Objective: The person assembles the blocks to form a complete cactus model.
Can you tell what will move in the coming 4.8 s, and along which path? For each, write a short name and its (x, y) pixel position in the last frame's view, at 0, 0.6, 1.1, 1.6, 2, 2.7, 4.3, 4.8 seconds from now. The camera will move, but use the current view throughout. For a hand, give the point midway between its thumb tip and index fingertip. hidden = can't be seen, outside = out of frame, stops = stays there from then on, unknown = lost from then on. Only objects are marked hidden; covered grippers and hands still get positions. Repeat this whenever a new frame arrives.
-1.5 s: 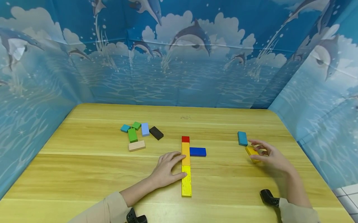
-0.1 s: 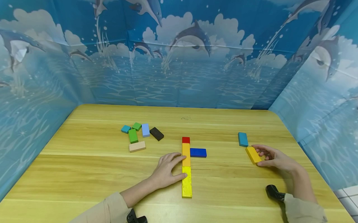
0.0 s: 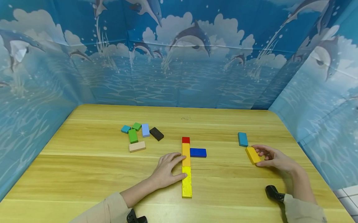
yellow rectangular block: (253, 155) (252, 156) (245, 149) (230, 143) (220, 140) (209, 140) (206, 141) (205, 141)
right hand: (260, 154) (260, 154) (252, 149) (237, 142) (227, 140) (216, 140) (213, 139) (212, 139)

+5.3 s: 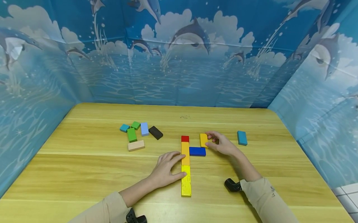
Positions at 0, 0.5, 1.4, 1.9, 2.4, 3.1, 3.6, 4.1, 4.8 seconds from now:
teal rectangular block: (242, 138) (242, 138) (242, 138) (242, 138) (242, 138) (242, 137) (242, 137) (240, 135) (217, 126)
right hand: (210, 138) (210, 139) (215, 135) (240, 130) (250, 135) (250, 137) (249, 137) (246, 134) (224, 126)

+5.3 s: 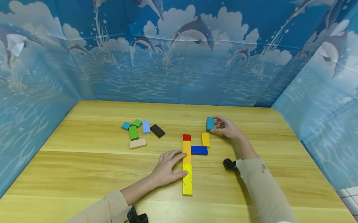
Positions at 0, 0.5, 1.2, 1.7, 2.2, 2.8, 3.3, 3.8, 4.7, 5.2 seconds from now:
teal rectangular block: (210, 124) (205, 125) (205, 125) stops
right hand: (217, 123) (212, 123) (212, 122) (212, 124) (212, 124) (211, 125) (211, 127) (211, 131) stops

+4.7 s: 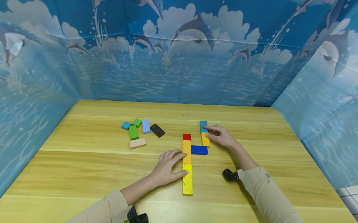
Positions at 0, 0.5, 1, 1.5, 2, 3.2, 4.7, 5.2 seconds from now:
plain beige wooden block: (138, 143) (138, 143) (138, 143) (138, 143) hidden (139, 145) (143, 148) (143, 150)

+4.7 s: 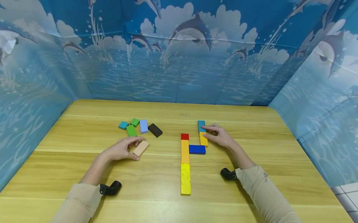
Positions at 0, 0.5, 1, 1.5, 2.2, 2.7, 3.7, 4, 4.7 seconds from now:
plain beige wooden block: (141, 149) (141, 150) (144, 150) (160, 136) (175, 124) (179, 123) (183, 126) stops
left hand: (148, 150) (147, 150) (150, 149) (166, 136) (181, 123) (185, 123) (189, 124) (187, 123) (190, 125)

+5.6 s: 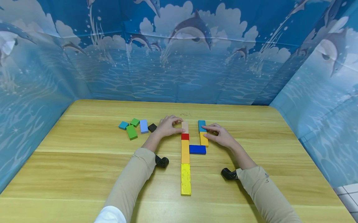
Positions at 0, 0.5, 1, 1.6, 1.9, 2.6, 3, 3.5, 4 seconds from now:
dark brown rectangular block: (152, 128) (152, 128) (152, 128) (152, 128) (152, 128) (152, 128) (157, 131) (160, 132) (162, 127)
left hand: (190, 126) (186, 121) (175, 123) (162, 127) (161, 128) (161, 130) (163, 131) (166, 132) (169, 128)

